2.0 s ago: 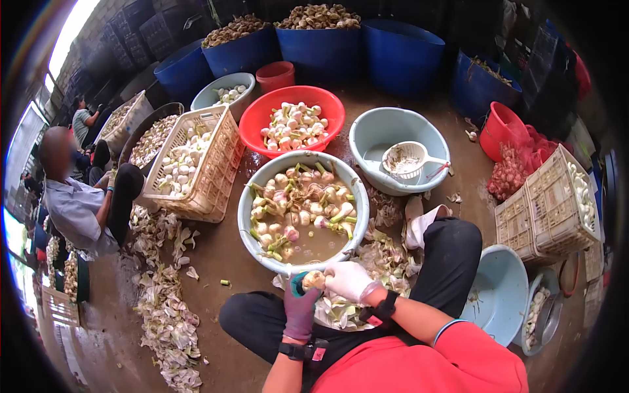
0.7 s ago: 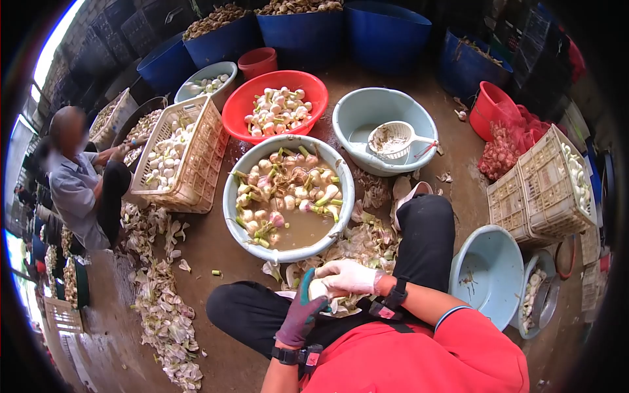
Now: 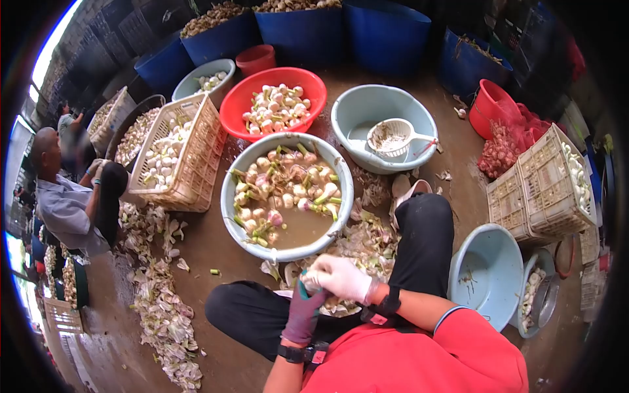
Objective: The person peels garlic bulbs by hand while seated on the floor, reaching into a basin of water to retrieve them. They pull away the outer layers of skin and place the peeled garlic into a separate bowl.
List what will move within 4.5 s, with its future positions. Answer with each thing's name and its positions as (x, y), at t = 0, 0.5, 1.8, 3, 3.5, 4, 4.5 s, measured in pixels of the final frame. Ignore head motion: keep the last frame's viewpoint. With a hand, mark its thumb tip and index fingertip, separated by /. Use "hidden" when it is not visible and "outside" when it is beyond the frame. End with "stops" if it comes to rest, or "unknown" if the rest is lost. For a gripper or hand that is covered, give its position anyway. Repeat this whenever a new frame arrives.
garlic bulb: (312, 285) (307, 289) (292, 282) (305, 299) (310, 304) (317, 311) (316, 304)
garlic bulb: hidden hidden (283, 259) (305, 274) (305, 276) (313, 282) (301, 279)
left hand: (325, 287)/(319, 273) (318, 298)/(318, 284) (283, 268)/(282, 255) (298, 279)/(308, 267) (310, 283)/(318, 280) (328, 304)/(332, 284) (316, 285)/(313, 271)
right hand: (310, 275)/(312, 274) (341, 237)/(342, 233) (299, 252)/(286, 247) (339, 259)/(340, 248) (317, 275)/(316, 273) (319, 281)/(324, 276) (312, 271)/(314, 271)

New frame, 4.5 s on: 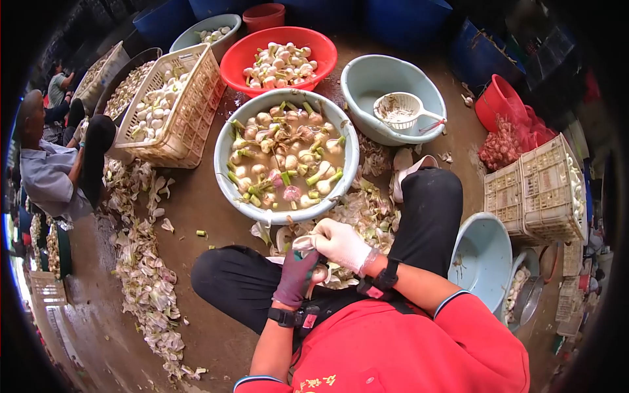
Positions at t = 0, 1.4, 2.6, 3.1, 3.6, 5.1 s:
garlic bulb: hidden hidden (306, 223) (299, 228) (311, 239) (319, 240)
left hand: (319, 252)/(316, 237) (238, 198)/(251, 189) (309, 233)/(298, 211) (289, 234)/(294, 213) (310, 239)/(315, 224) (327, 246)/(315, 216)
right hand: (317, 237)/(319, 237) (313, 179)/(312, 177) (321, 223)/(321, 222) (333, 220)/(333, 210) (327, 233)/(326, 231) (332, 231)/(325, 221)

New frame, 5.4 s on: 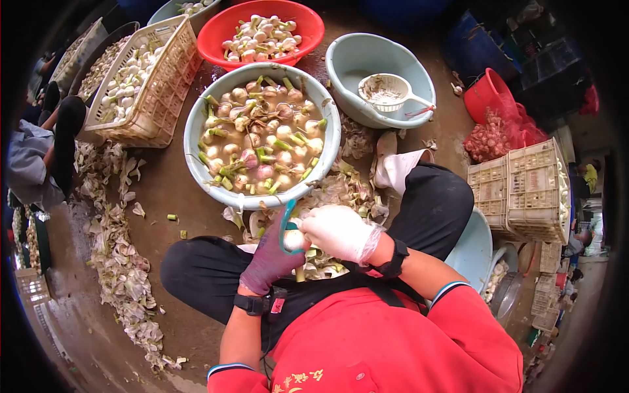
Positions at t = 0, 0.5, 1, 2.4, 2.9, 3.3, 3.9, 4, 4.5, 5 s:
garlic bulb: (294, 240) (295, 246) (281, 233) hidden (290, 226) (295, 224) (297, 220) (298, 219) hidden hidden
garlic bulb: hidden hidden hidden hidden hidden hidden (271, 180) (276, 182) (268, 192) (278, 219)
left hand: (306, 248)/(291, 204) (306, 258)/(293, 209) (289, 240)/(271, 205) (301, 224)/(292, 199) (299, 225)/(288, 199) (302, 226)/(292, 200) (302, 227)/(292, 202) (304, 227)/(293, 202) (269, 208)/(254, 186) (288, 226)/(274, 205)
right hand: (309, 238)/(313, 236) (306, 242)/(311, 239) (308, 232)/(312, 220) (254, 175)/(250, 160) (258, 177)/(270, 181) (266, 178)/(270, 182) (269, 184)/(269, 177) (279, 186)/(276, 175) (274, 193)/(265, 186) (296, 221)/(295, 213)

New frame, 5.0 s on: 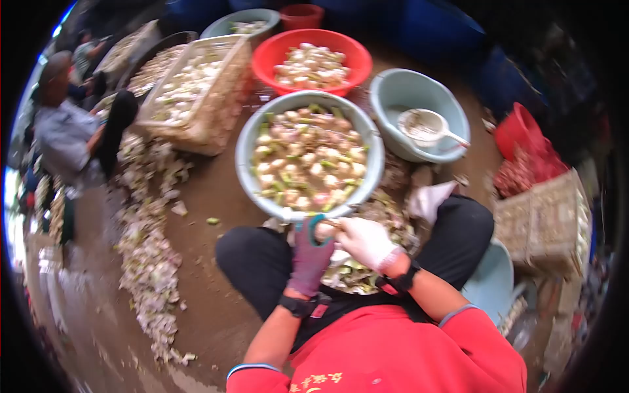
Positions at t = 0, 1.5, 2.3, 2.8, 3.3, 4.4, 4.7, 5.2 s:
garlic bulb: (323, 230) (344, 240) hidden hidden hidden (332, 150) hidden hidden
left hand: (331, 238)/(322, 217) (352, 243)/(346, 255) unknown
right hand: (340, 233)/(339, 227) (348, 246)/(351, 244) unknown

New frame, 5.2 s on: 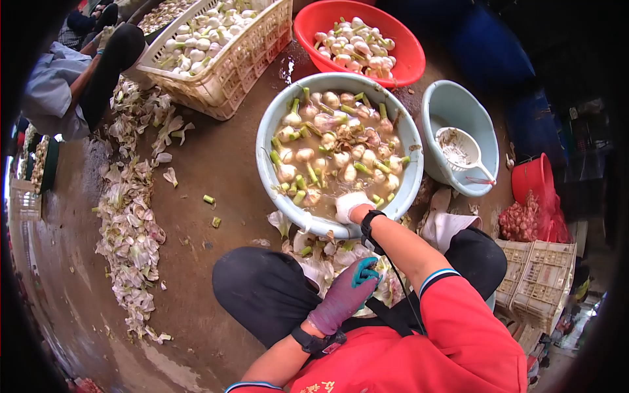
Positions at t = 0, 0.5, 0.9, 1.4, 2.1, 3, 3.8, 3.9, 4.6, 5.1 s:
garlic bulb: hidden (352, 231) (363, 259) (354, 268) (358, 283) (371, 298) (366, 296) (367, 291) (366, 307) (364, 273)
left hand: (375, 280)/(377, 261) (354, 260)/(339, 234) (363, 268)/(354, 248) (353, 280)/(342, 258) (353, 282)/(365, 276) (364, 289)/(374, 293) (377, 309)/(377, 288) (380, 310)/(381, 284) (370, 311)/(373, 282) (363, 280)/(366, 265)
right hand: (339, 213)/(340, 208) (369, 217)/(352, 213) (378, 269)/(375, 262) (377, 270)/(375, 265) (374, 286)/(378, 286) (384, 290)/(386, 286) (378, 296)/(377, 290) (377, 284)/(378, 280) (419, 241)/(421, 239) (382, 271)/(376, 261)

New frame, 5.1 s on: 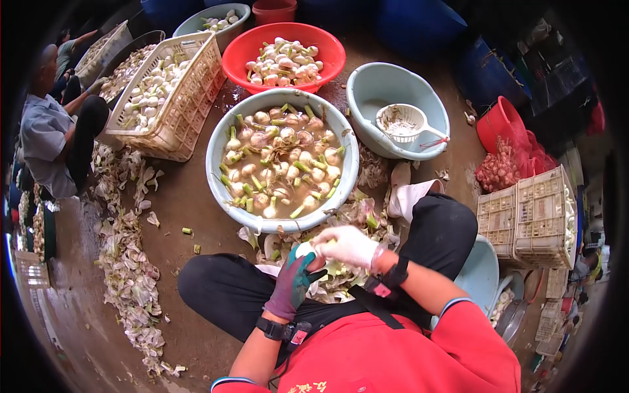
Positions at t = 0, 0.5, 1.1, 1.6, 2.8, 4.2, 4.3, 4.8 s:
garlic bulb: hidden hidden (294, 205) (298, 241) (302, 262) (312, 268) (312, 270) (298, 264)
left hand: (307, 259)/(311, 246) (312, 253)/(317, 243) (299, 246)/(285, 230) (303, 249)/(290, 235) (304, 265)/(309, 247) (319, 275)/(317, 252) (323, 274)/(318, 255) (289, 251)/(296, 247)
right hand: (319, 245)/(317, 239) (300, 215)/(299, 213) (290, 194)/(288, 204) (309, 243)/(313, 237) (315, 266)/(317, 262) (326, 240)/(318, 240) (323, 239)/(317, 240) (334, 238)/(337, 234)

